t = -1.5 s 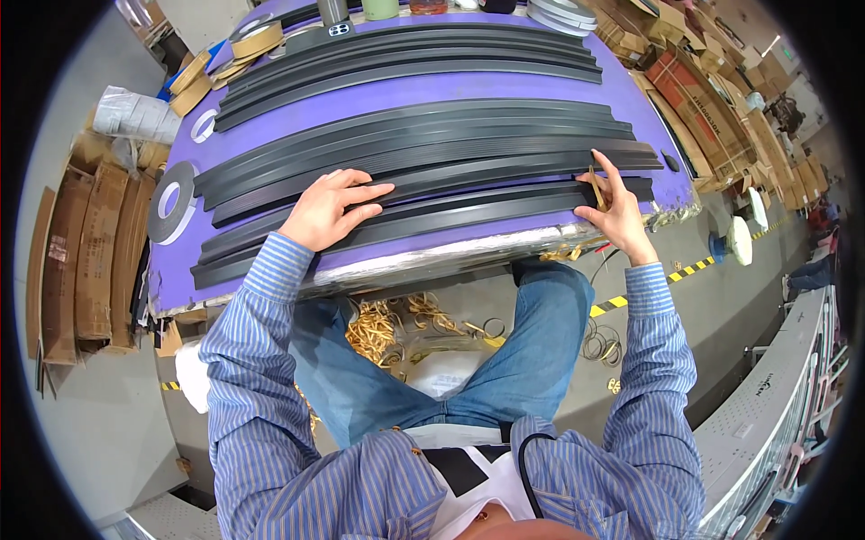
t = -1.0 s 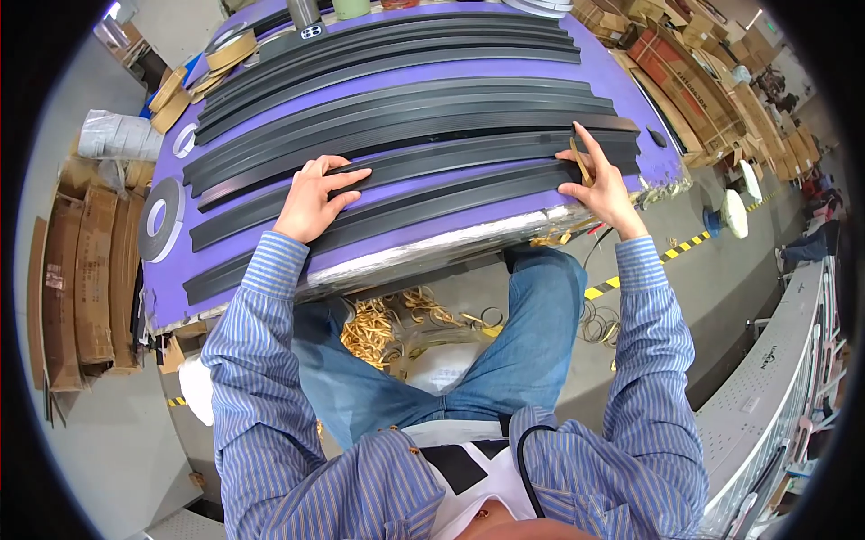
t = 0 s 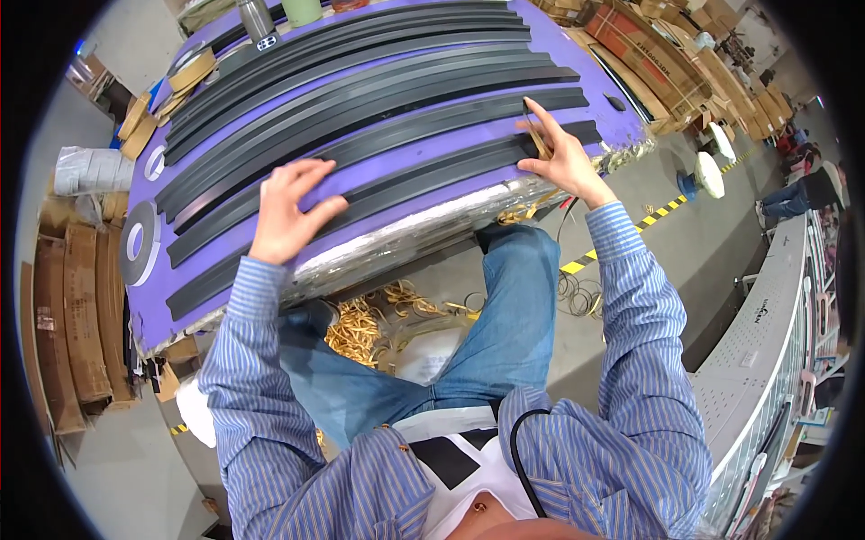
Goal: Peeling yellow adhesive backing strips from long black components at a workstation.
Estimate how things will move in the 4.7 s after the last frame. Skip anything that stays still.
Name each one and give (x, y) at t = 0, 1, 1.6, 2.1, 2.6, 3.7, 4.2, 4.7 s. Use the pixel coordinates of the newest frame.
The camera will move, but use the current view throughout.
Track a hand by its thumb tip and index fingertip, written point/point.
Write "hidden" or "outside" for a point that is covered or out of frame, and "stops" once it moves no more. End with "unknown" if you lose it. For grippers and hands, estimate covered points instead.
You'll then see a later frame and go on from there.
long black plastic profile: (368, 142) (314, 157) stops
black foam tape strip: (534, 131) (300, 268) (261, 259) (226, 169) (134, 221) (410, 145) (587, 200) (622, 216)
yellow backing strip: (541, 146) (305, 298) (355, 289) (242, 240) (341, 350) (360, 260) (472, 229) (450, 179)
left hand: (336, 203)/(335, 166) (335, 276)/(311, 248) (268, 276)/(288, 260) (250, 275)/(282, 266) (174, 324)/(184, 332) (332, 278)/(354, 255) (370, 299)/(388, 294) (325, 299)/(335, 296)
right hand: (524, 167)/(528, 101) (354, 360)/(279, 264) (292, 264)/(258, 230) unknown

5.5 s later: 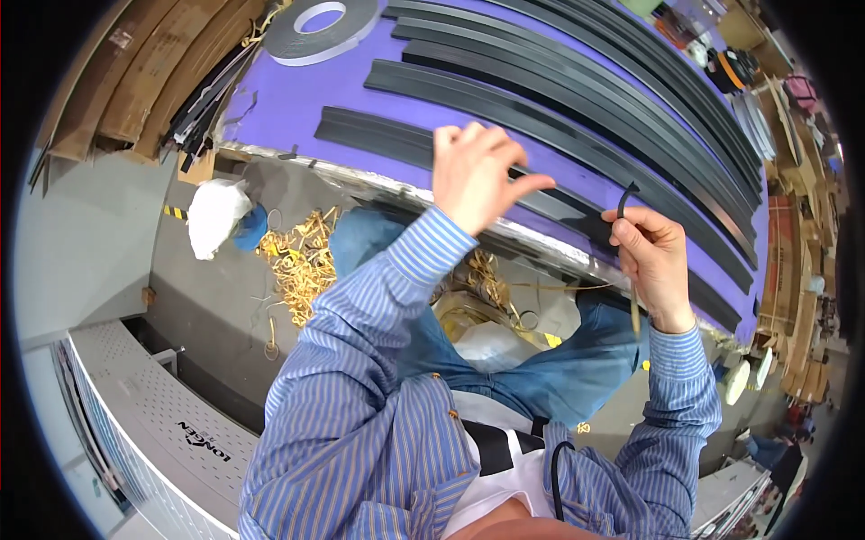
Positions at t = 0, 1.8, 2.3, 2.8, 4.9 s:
black foam tape strip: (624, 202) (372, 124) (373, 126) (372, 126) (379, 138)
yellow backing strip: (632, 300) (474, 159) (476, 159) (473, 158) hidden
left hand: (538, 181)/(512, 166) (317, 119)/(310, 112) (323, 124)/(322, 118) stops
right hand: (617, 223)/(608, 216) (396, 118)/(403, 142) stops

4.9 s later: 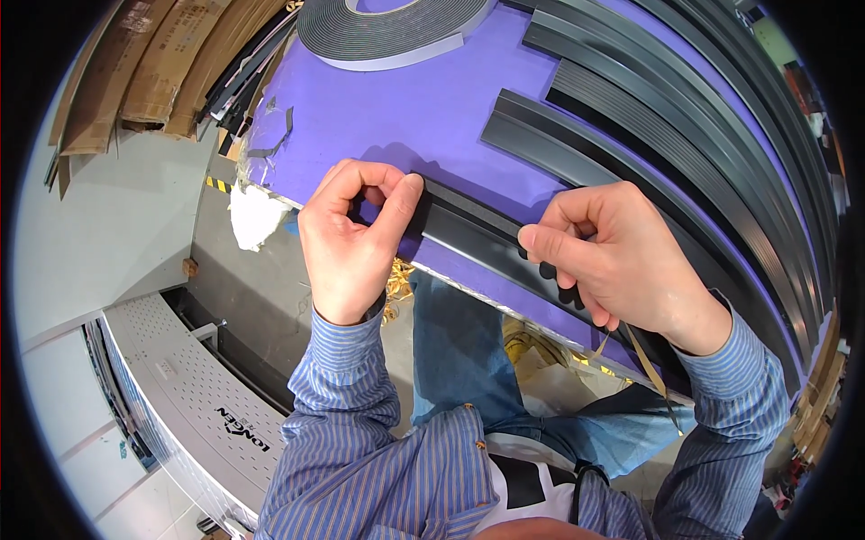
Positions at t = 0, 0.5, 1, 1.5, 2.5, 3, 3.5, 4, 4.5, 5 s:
black foam tape strip: (493, 223) (491, 218) (489, 214) (505, 218) (688, 373) (660, 371) (655, 356) (651, 357) (662, 450) (678, 486)
yellow backing strip: hidden (646, 365) (647, 367) (657, 375) (720, 394) (706, 420) (708, 417) (712, 413) (697, 443) (698, 487)
left hand: (410, 183)/(401, 186) (410, 174)/(408, 164) (406, 159)/(403, 155) (406, 163)/(393, 157) (549, 320)/(552, 291) (686, 428)/(698, 387) (693, 445)/(705, 415) (703, 460)/(712, 421) (690, 494)/(701, 454) (690, 516)/(708, 482)

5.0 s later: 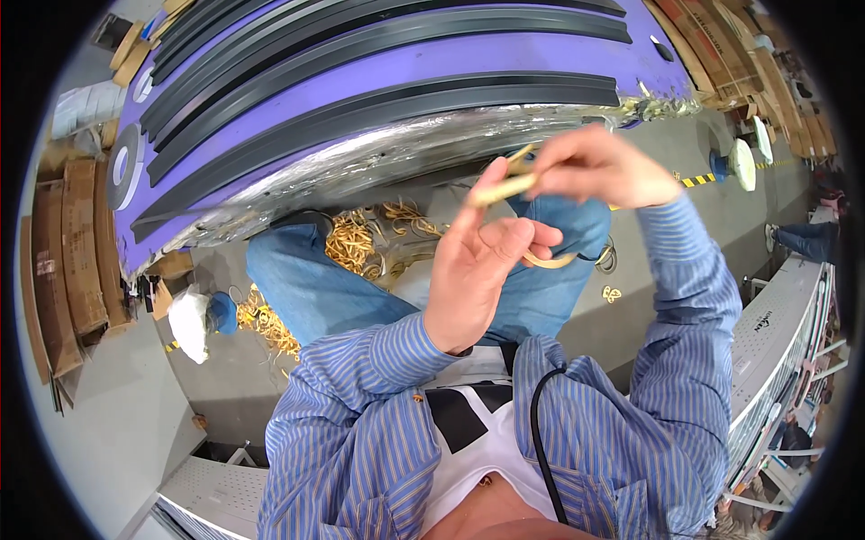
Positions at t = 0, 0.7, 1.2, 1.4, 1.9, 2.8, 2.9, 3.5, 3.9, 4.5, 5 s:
black foam tape strip: (365, 205) (431, 178) (442, 169) (443, 177) (454, 189) (478, 209) (476, 209) (342, 183) (398, 180) (415, 55) (288, 110)
yellow backing strip: (503, 190) (642, 166) (621, 163) (597, 174) (574, 181) (594, 244) (594, 245) (551, 244) (548, 236) (649, 137) (602, 132)
left hand: (521, 223)/(514, 172) (613, 244)/(627, 231) (623, 244)/(640, 244) (630, 244)/(650, 247) (656, 236)/(681, 241) (678, 248)/(694, 262) (685, 243)/(699, 260) (718, 242)/(725, 255) (720, 245)/(720, 256) (564, 245)/(572, 230) (131, 235)/(128, 234)
right hand: (547, 180)/(536, 183) (711, 154)/(699, 153) (673, 147)/(662, 150) (634, 156)/(629, 164) (609, 189)/(608, 188) (656, 201)/(627, 196) (651, 220)/(631, 225) (674, 234)/(668, 226) (693, 223)/(696, 222) (702, 68)/(694, 88) (672, 60)/(679, 72)

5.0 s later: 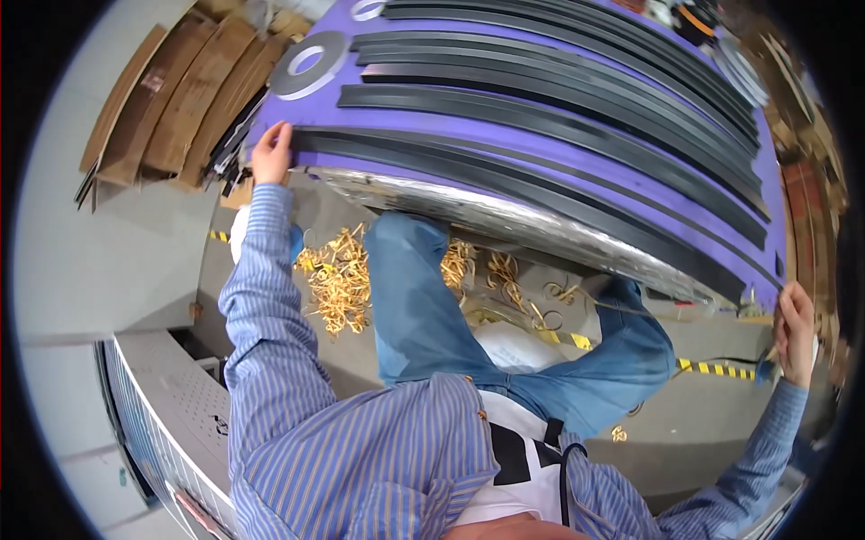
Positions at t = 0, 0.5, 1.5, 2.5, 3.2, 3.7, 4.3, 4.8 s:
black foam tape strip: (554, 166) (522, 158) (574, 199) (607, 241) (606, 243) (608, 242) (585, 246) (594, 216)
yellow backing strip: (716, 320) (675, 296) (714, 297) (746, 302) (748, 302) (747, 301) (749, 309) (745, 296)
left hand: (290, 126)/(286, 122) (305, 123)/(300, 122) (268, 135)/(269, 134) (262, 136)/(263, 138) (257, 137)/(258, 142) (261, 138)/(259, 137) (247, 137)/(252, 137) (335, 106)/(329, 93)
right hand: (785, 296)/(784, 306) (789, 286)/(787, 291) (757, 278)/(756, 285) (751, 283)/(747, 289) (752, 283)/(748, 289) (750, 283)/(747, 289) (752, 288)/(751, 296) (750, 278)/(750, 287)

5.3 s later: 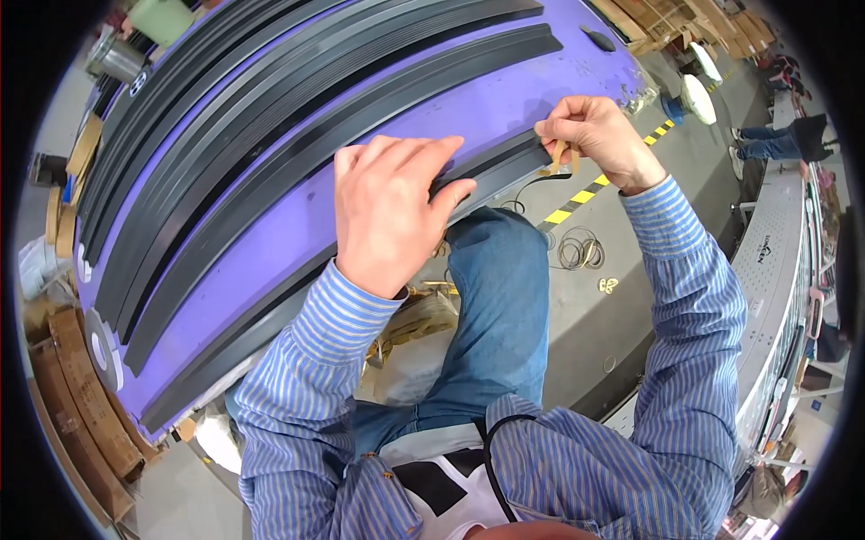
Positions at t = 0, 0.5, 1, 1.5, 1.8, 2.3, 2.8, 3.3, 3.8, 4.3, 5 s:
black foam tape strip: (300, 277) (339, 246) (304, 283) (290, 286) (282, 284) (383, 222) (282, 298) (266, 316) (257, 320) (243, 334) (401, 201)
yellow backing strip: (558, 157) (553, 159) (574, 153) (582, 155) (582, 152) (590, 148) (590, 152) (600, 148) (612, 140) (574, 159) (567, 160)
left hand: (466, 188)/(455, 158) (531, 149)/(529, 140) (516, 165)/(507, 168) (473, 188)/(465, 186) (424, 215)/(416, 208) (295, 295)/(295, 282) (219, 356)/(213, 345) (179, 391)/(170, 383) (156, 409)/(150, 402) (150, 412)/(145, 404) (358, 237)/(363, 221)
right hand: (542, 126)/(550, 134) (542, 130)/(549, 137) (557, 124)/(566, 134) (565, 119)/(574, 129) (570, 114)/(577, 124) (576, 110)/(582, 117) (579, 112)/(588, 120) (594, 108)/(599, 114) (610, 100)/(612, 102) (566, 121)/(569, 124) (550, 130)/(553, 130)

